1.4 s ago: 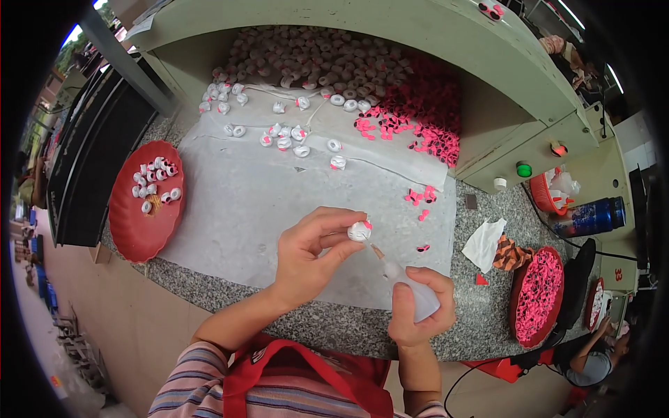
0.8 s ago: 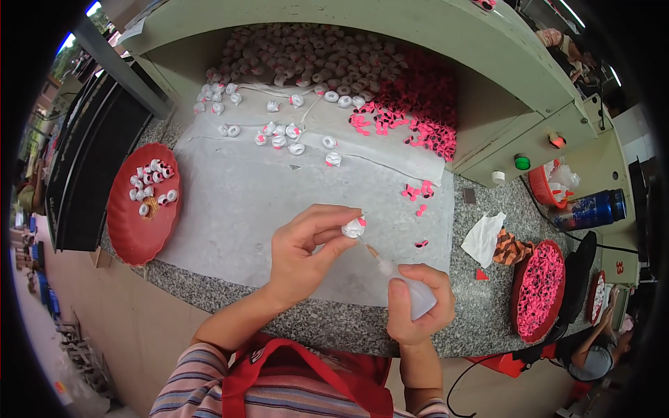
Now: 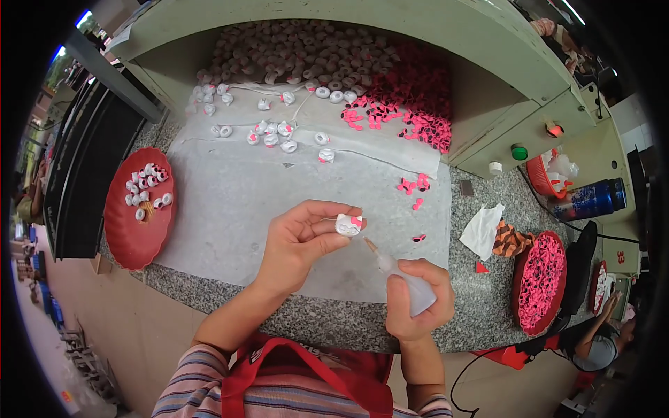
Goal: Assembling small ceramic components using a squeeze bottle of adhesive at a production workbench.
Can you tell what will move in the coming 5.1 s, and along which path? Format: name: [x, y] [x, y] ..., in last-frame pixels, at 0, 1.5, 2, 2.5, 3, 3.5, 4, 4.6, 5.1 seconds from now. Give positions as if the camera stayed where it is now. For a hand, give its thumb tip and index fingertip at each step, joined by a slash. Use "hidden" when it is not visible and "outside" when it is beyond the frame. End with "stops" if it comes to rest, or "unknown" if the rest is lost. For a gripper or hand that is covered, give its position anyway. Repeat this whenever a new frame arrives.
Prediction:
translucent glue squeeze bottle: [412, 287] [411, 264] [408, 266] [401, 255] [400, 249] [409, 260] [410, 258] [430, 237] [415, 235]
white cat head with pink bow: [348, 225] [363, 235] [364, 242] [359, 237] [361, 231] [377, 239] [371, 243] [169, 174] hidden
white cat head with pink bow: [326, 156] [326, 156] [326, 156] [326, 156] [326, 156] [326, 156] [326, 156] [326, 156] [341, 187]
tiny pink and black sunglasses: [419, 238] [365, 247] [369, 249] [365, 243] [366, 236] [384, 242] hidden hidden hidden
left hand: [343, 239]/[345, 210] [355, 246]/[362, 221] [357, 252]/[367, 233] [354, 243]/[362, 227] [357, 238]/[365, 221] [369, 245]/[377, 222] [365, 255]/[370, 235] [174, 184]/[167, 171] [329, 168]/[337, 150]
right hand: [391, 274]/[407, 261] [374, 254]/[380, 246] [370, 254]/[379, 243] [368, 245]/[374, 238] [365, 242]/[374, 231] [372, 248]/[386, 234] [373, 252]/[381, 236] [402, 222]/[412, 202] [392, 233]/[409, 210]

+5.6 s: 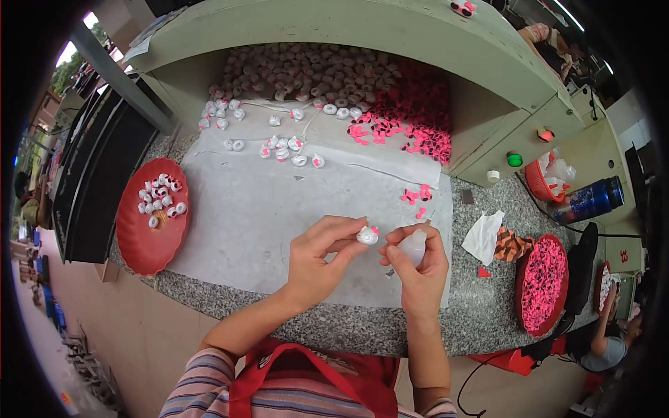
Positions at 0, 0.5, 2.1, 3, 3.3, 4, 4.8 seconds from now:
translucent glue squeeze bottle: [412, 248] [409, 251] [412, 288] [413, 290] [413, 290] [417, 289] [443, 220]
white cat head with pink bow: [367, 235] [369, 240] [354, 231] [354, 231] [357, 231] [355, 229] [363, 239]
right hand: [392, 248]/[405, 229] [388, 251]/[404, 232] [395, 280]/[407, 268] [393, 277]/[404, 268] [395, 275]/[407, 266] [399, 275]/[411, 268] [430, 218]/[437, 211]

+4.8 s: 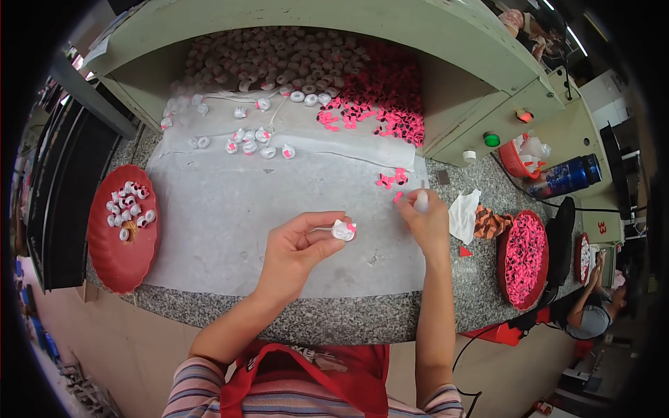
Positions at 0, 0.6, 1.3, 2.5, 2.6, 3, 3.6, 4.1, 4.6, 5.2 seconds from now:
translucent glue squeeze bottle: [421, 203] [421, 226] [396, 250] [396, 242] [391, 239] [407, 223] [392, 222] [409, 233] [416, 256] [396, 275]
white cat head with pink bow: [344, 230] [342, 225] [348, 233] [356, 238] [353, 237] [155, 187] hidden hidden hidden hidden
white cat head with pink bow: [289, 152] [289, 152] [289, 152] [289, 152] [289, 152] [289, 152] [305, 180] [321, 207] [318, 221] [328, 224]
tiny pink and black sunglasses: [398, 196] [385, 221] [354, 239] hidden hidden hidden hidden hidden hidden hidden
left hand: [338, 243]/[339, 215] [339, 239]/[340, 214] [341, 243]/[347, 219] [345, 248]/[349, 228] [342, 245]/[348, 226] [162, 199]/[155, 184] [285, 173]/[300, 156] [315, 204]/[322, 188] [327, 236]/[328, 205] [327, 237]/[327, 206]
right hand: [407, 201]/[413, 194] [388, 226]/[388, 214] [355, 243]/[361, 231] [356, 246]/[362, 229] [353, 244]/[357, 228] [377, 219]/[386, 209] [376, 229]/[397, 203] [399, 236]/[407, 213] [409, 260]/[415, 233] [381, 273]/[389, 254]

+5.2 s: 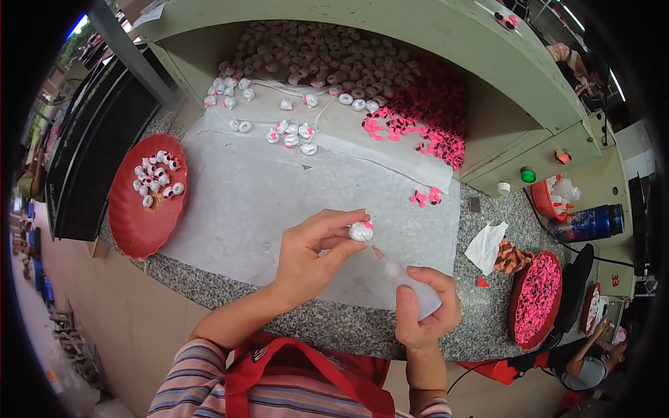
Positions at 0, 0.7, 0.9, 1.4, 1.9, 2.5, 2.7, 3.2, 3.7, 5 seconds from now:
translucent glue squeeze bottle: [417, 294] [415, 296] [418, 294] [421, 295] [430, 272] [442, 239] [422, 266] [417, 264] [414, 268] [418, 262]
white cat head with pink bow: [361, 231] [360, 232] [362, 232] [363, 232] [360, 230] [359, 229] [368, 235] [378, 247] [377, 249] [169, 175]
tiny pink and black sunglasses: hidden hidden hidden [420, 199] [420, 199] [412, 223] [381, 251] [378, 254] [381, 256] hidden
left hand: [355, 244]/[361, 212] [355, 243]/[366, 215] [356, 245]/[366, 215] [356, 248]/[362, 216] [355, 245]/[361, 213] [357, 244]/[363, 215] [363, 246]/[371, 221] [365, 258]/[379, 234] [368, 255]/[381, 241] [180, 167]/[176, 151]
right hand: [403, 289]/[414, 271] [398, 285]/[408, 272] [401, 283]/[414, 271] [404, 284]/[418, 271] [419, 267]/[426, 257] [416, 231]/[420, 225] [386, 258]/[391, 250] [380, 257]/[392, 253] [379, 258]/[385, 247] [384, 253]/[395, 233]

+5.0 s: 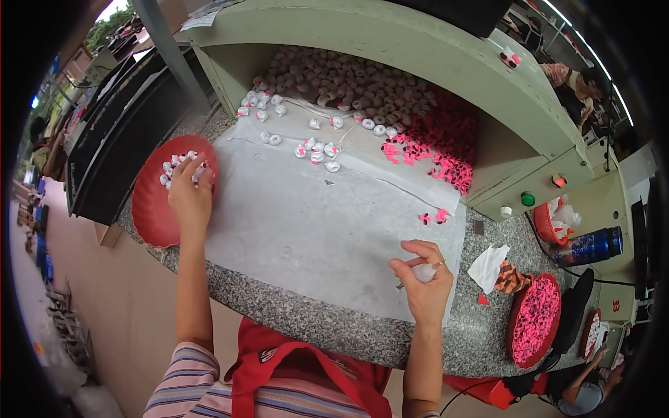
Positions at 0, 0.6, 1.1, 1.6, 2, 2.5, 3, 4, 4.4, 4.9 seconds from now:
translucent glue squeeze bottle: [422, 273] [418, 270] [419, 294] [420, 293] [421, 296] [423, 294] [426, 285] [419, 269] stops
white cat head with pink bow: [332, 166] [370, 223] [372, 236] [373, 237] [373, 238] [374, 238] [374, 237] [380, 245] stops
tiny pink and black sunglasses: [424, 218] [424, 218] [424, 218] [424, 218] [424, 218] [424, 218] [424, 218] [381, 255] stops
left hand: [210, 167]/[208, 152] [366, 227]/[372, 211] [367, 249]/[369, 225] [367, 251]/[371, 227] [367, 250]/[370, 227] [365, 251]/[369, 226] [365, 250]/[368, 225] [374, 255]/[380, 235] [372, 260]/[381, 239] [372, 254]/[383, 237]
right hand: [393, 263]/[403, 245] [403, 267]/[418, 249] [407, 284]/[418, 270] [407, 284]/[419, 271] [407, 285]/[416, 274] [411, 284]/[422, 273] [417, 276]/[423, 264] [388, 261]/[393, 248] [384, 259]/[395, 255] [384, 258]/[396, 255]

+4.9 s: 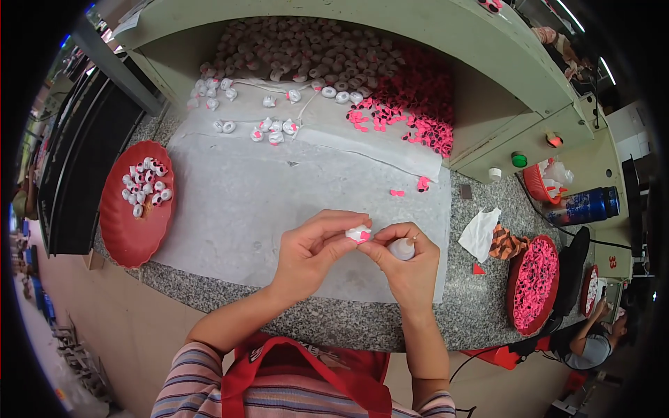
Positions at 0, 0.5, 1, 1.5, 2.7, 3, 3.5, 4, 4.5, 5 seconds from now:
translucent glue squeeze bottle: [402, 249] [392, 243] [394, 246] [392, 243] [486, 224] [469, 219] [427, 239] [414, 280] [402, 283] [401, 286]
white cat head with pink bow: [358, 233] [354, 226] [355, 227] [355, 223] [262, 171] hidden hidden hidden hidden hidden
white cat head with pink bow: [276, 138] [276, 138] [276, 138] [276, 138] [276, 138] [276, 138] [324, 184] [338, 218] [339, 225] [336, 223]
crumpled white tissue: [479, 233] [479, 233] [479, 233] [479, 233] [479, 233] [475, 203] [482, 208] stops
left hand: [350, 241]/[360, 220] [349, 233]/[356, 214] [349, 235]/[357, 213] [345, 227]/[355, 211] [264, 189]/[277, 177] [206, 151]/[202, 135] [315, 192]/[322, 170] [341, 234]/[338, 199] [343, 239]/[336, 212] [338, 236]/[336, 209]
right hand: [365, 243]/[378, 238] [359, 233]/[371, 225] [360, 241]/[366, 224] [364, 233]/[368, 223] [463, 218]/[479, 216] [458, 216]/[472, 200] [411, 238]/[426, 210] [401, 278]/[409, 256] [384, 274]/[397, 257] [383, 275]/[392, 261]

